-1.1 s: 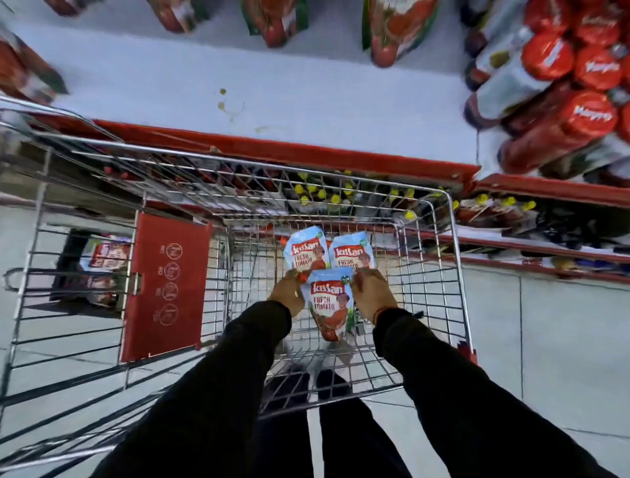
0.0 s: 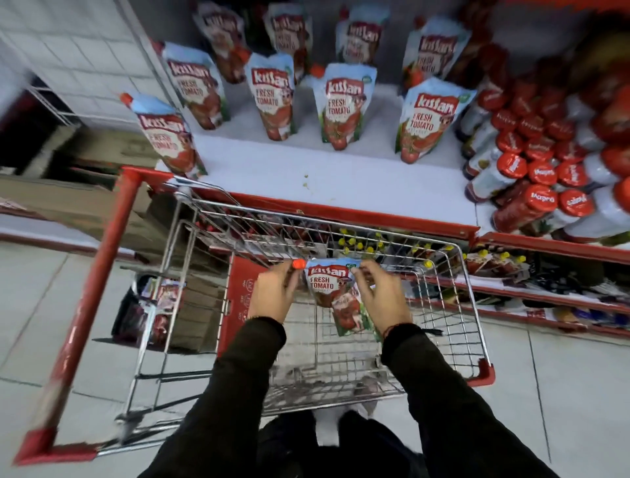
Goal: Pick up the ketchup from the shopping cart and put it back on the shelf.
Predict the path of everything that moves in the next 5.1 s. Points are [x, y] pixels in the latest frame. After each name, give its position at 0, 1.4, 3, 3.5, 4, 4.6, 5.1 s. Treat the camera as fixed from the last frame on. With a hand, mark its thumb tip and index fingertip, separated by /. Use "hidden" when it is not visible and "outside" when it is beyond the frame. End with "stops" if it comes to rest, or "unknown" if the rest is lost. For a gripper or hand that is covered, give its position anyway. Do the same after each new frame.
Kissan ketchup pouch: [329, 281] [256, 163] stops
Kissan ketchup pouch: hidden hidden [346, 302] [348, 289] [354, 248] [345, 164] [341, 171]
left hand: [296, 269]/[297, 263] [220, 168]/[219, 157] [332, 310]/[331, 309] [327, 289]/[326, 289] [324, 247]/[323, 244] [312, 166]/[314, 164] [310, 172]/[310, 170]
right hand: [355, 269]/[356, 266] [293, 160]/[297, 151] [360, 293]/[363, 291] unknown

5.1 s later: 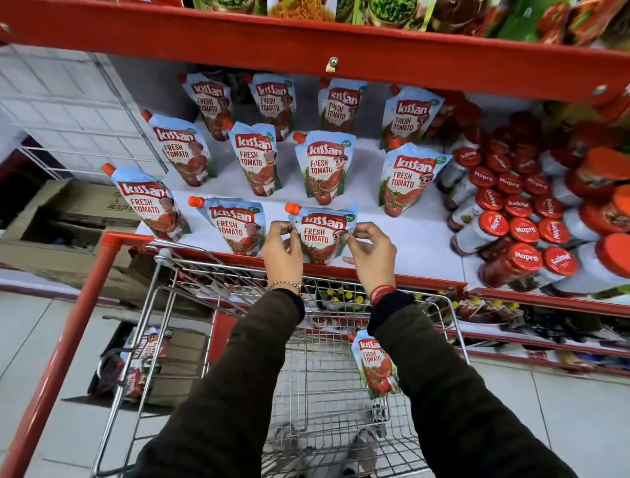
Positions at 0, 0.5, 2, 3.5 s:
Kissan ketchup pouch: [375, 364] [375, 364] [381, 352] [417, 246]
left hand: [291, 233]/[292, 230] [306, 267]/[302, 256] [358, 356]/[354, 356] [382, 243]/[379, 237]
right hand: [349, 236]/[350, 233] [361, 269]/[362, 261] [403, 355]/[400, 350] [440, 255]/[438, 251]

